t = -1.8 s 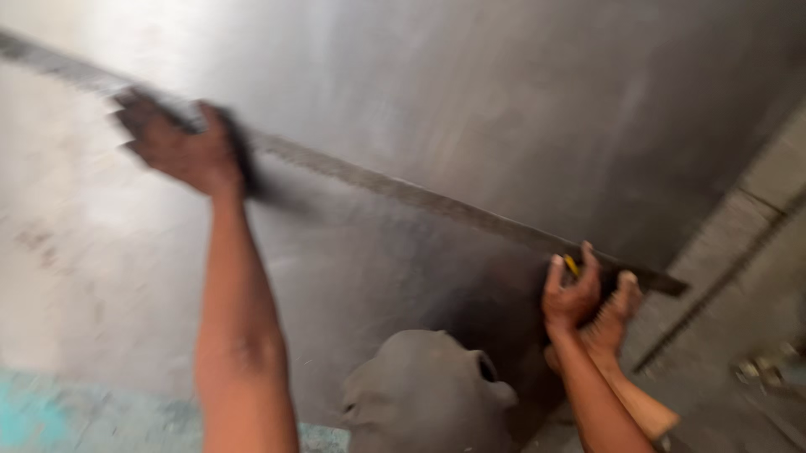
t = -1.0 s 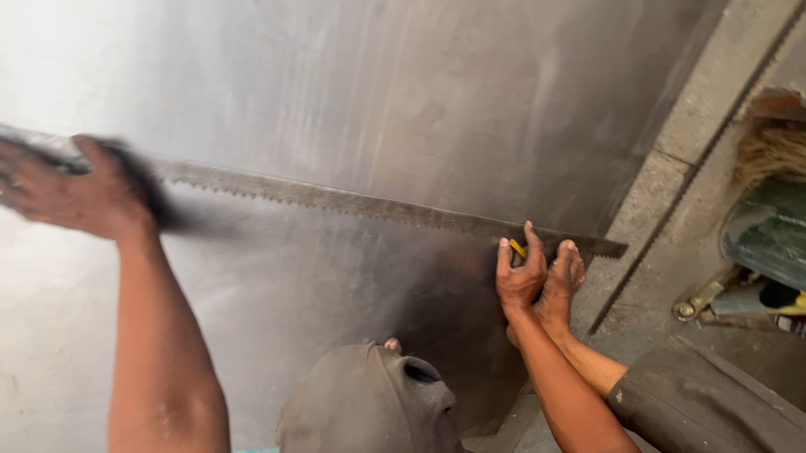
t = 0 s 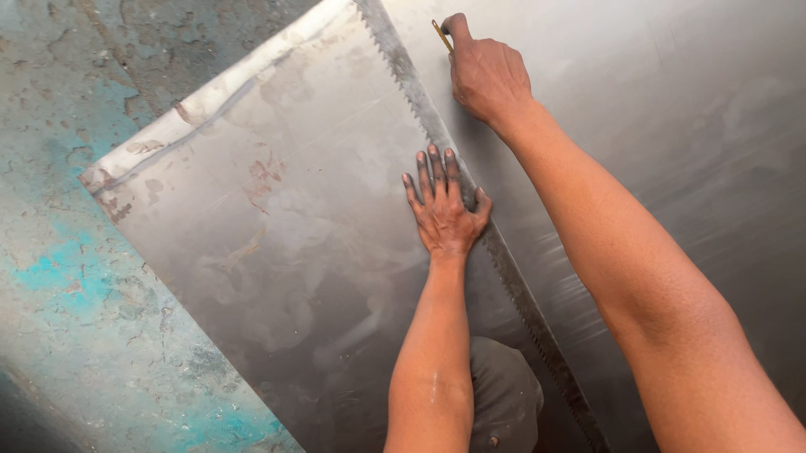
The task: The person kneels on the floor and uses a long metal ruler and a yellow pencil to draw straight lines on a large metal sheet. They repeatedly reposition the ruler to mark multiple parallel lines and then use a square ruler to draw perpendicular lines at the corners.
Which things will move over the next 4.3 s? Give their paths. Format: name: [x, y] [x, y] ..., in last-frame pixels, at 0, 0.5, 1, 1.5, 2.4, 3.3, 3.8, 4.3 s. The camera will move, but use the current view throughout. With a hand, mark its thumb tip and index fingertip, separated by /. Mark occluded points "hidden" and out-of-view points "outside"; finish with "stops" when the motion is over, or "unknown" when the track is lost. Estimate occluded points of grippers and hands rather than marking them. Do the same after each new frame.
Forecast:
long toothed saw blade ruler: [491, 239] [491, 225] [491, 243] [471, 251] [474, 298] [454, 253] [472, 300] [474, 295]
small yellow marking pencil: [443, 37] hidden hidden hidden [555, 452] stops
left hand: [478, 192]/[445, 151] [475, 193]/[453, 156] [459, 180]/[439, 144] [423, 159]/[406, 121] [394, 136]/[364, 128] [414, 163]/[383, 122] [394, 149]/[363, 147] [405, 152]/[370, 121]
right hand: [455, 56]/[454, 29] outside [585, 392]/[570, 356] [531, 310]/[514, 280] [549, 433]/[572, 439] [549, 434]/[574, 441] [544, 437]/[569, 442] [544, 439]/[568, 443]

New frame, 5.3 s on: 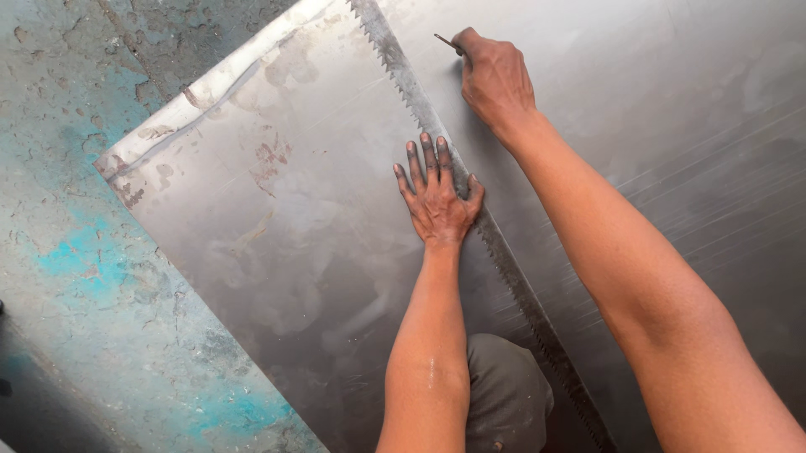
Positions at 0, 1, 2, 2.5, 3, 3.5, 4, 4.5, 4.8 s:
long toothed saw blade ruler: [489, 233] [496, 234] hidden hidden [441, 276] [468, 281] [454, 246] [462, 261] [471, 290]
small yellow marking pencil: [448, 43] hidden hidden outside outside [548, 447] [552, 443] [551, 446] [548, 449]
right hand: [465, 50]/[458, 40] [579, 355]/[559, 319] outside outside outside/[622, 445] [540, 425]/[566, 429] [542, 422]/[562, 431] [546, 426]/[571, 433] [542, 429]/[570, 436]

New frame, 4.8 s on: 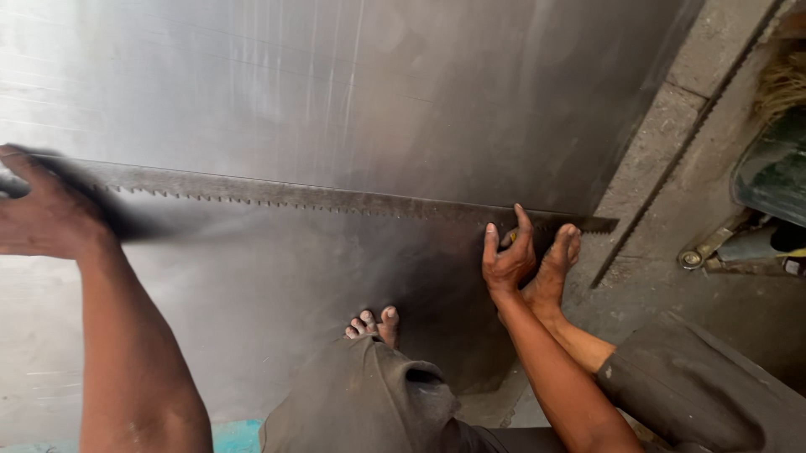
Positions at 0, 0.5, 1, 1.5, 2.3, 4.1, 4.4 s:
long toothed saw blade ruler: [283, 194] [293, 194] [236, 175] [179, 168] [169, 160] [286, 179] [263, 250]
small yellow marking pencil: [511, 237] [516, 236] [493, 139] outside hidden [497, 231] [477, 277]
left hand: [6, 143]/[12, 181] [8, 144]/[45, 179] [47, 141]/outside [82, 130]/outside [128, 137]/[49, 134] unknown
right hand: [492, 226]/[522, 206] [495, 224]/[524, 204] [470, 145]/[487, 107] outside outside [483, 229]/[511, 204] [467, 269]/[489, 250]

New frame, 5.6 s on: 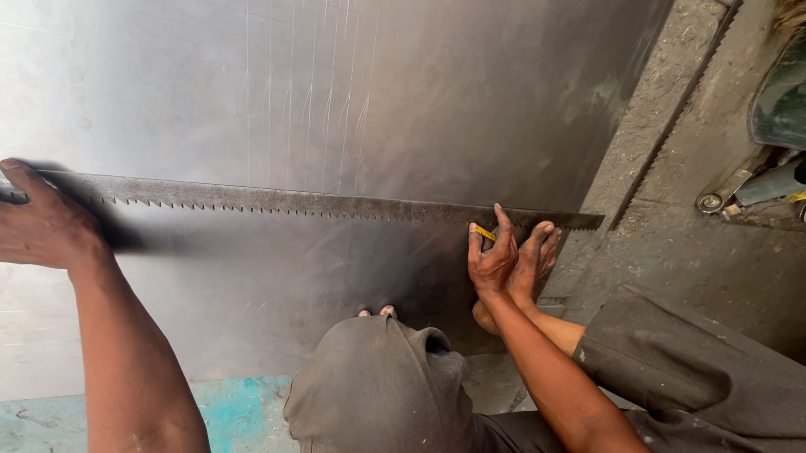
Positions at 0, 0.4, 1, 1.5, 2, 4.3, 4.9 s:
long toothed saw blade ruler: [283, 201] [279, 202] [276, 201] [179, 179] [154, 179] hidden [240, 198]
small yellow marking pencil: [485, 233] [485, 234] [491, 233] [202, 57] outside [554, 194] [492, 229]
right hand: [472, 227]/[499, 206] [472, 227]/[498, 207] [483, 229]/[517, 209] [229, 72]/[215, 57] outside [566, 209]/[569, 187] [477, 221]/[496, 204]

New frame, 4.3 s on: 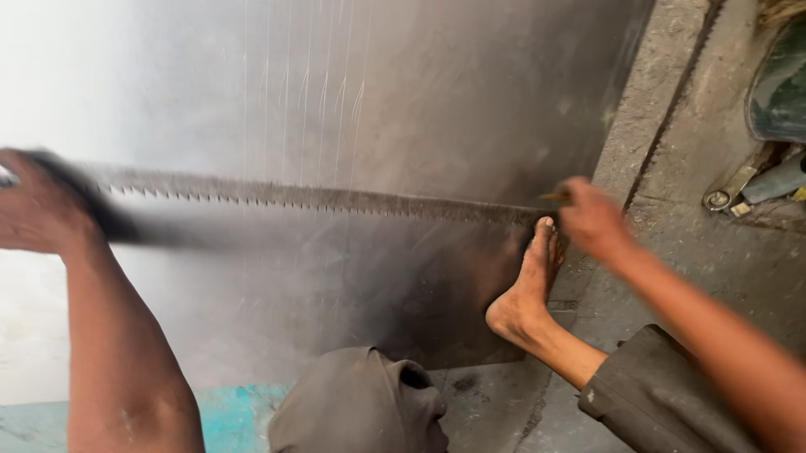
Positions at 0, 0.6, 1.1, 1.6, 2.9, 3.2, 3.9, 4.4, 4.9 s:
long toothed saw blade ruler: hidden [235, 196] [222, 189] [286, 211] [178, 185] [188, 189] [164, 184] [190, 188] [213, 192]
small yellow marking pencil: [555, 196] [493, 232] [499, 228] [498, 242] [187, 69] outside hidden hidden hidden
right hand: [568, 211]/[570, 189] [477, 224]/[496, 207] [487, 228]/[507, 209] [484, 234]/[510, 213] [213, 82]/[190, 63] outside outside [423, 193]/[380, 175] [261, 167]/[211, 167]

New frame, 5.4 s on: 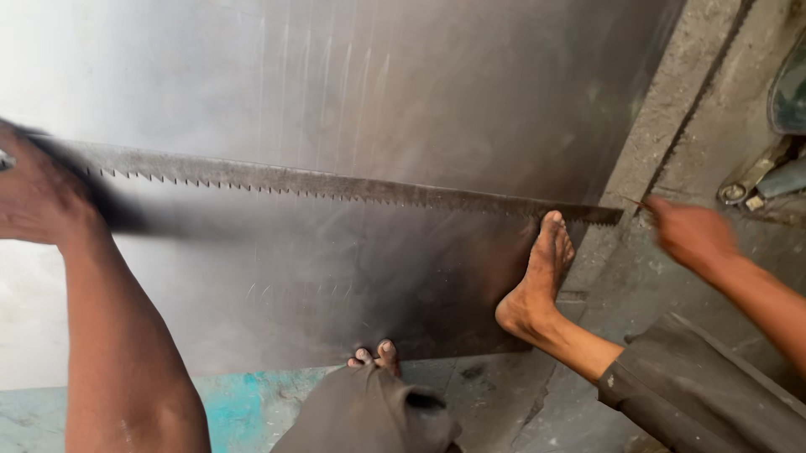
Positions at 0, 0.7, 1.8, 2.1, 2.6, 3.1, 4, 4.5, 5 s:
long toothed saw blade ruler: [238, 171] [275, 187] [238, 183] [280, 191] [255, 187] [184, 164] [159, 154] [189, 163] [209, 171]
small yellow marking pencil: [637, 203] [500, 226] [508, 224] [505, 230] [510, 226] [122, 44] hidden hidden hidden
right hand: [663, 228]/[651, 212] [488, 218]/[511, 199] [494, 216]/[517, 198] [493, 221]/[519, 202] [496, 218]/[519, 201] [159, 52]/[135, 39] outside [450, 171]/[399, 162] [314, 156]/[256, 156]

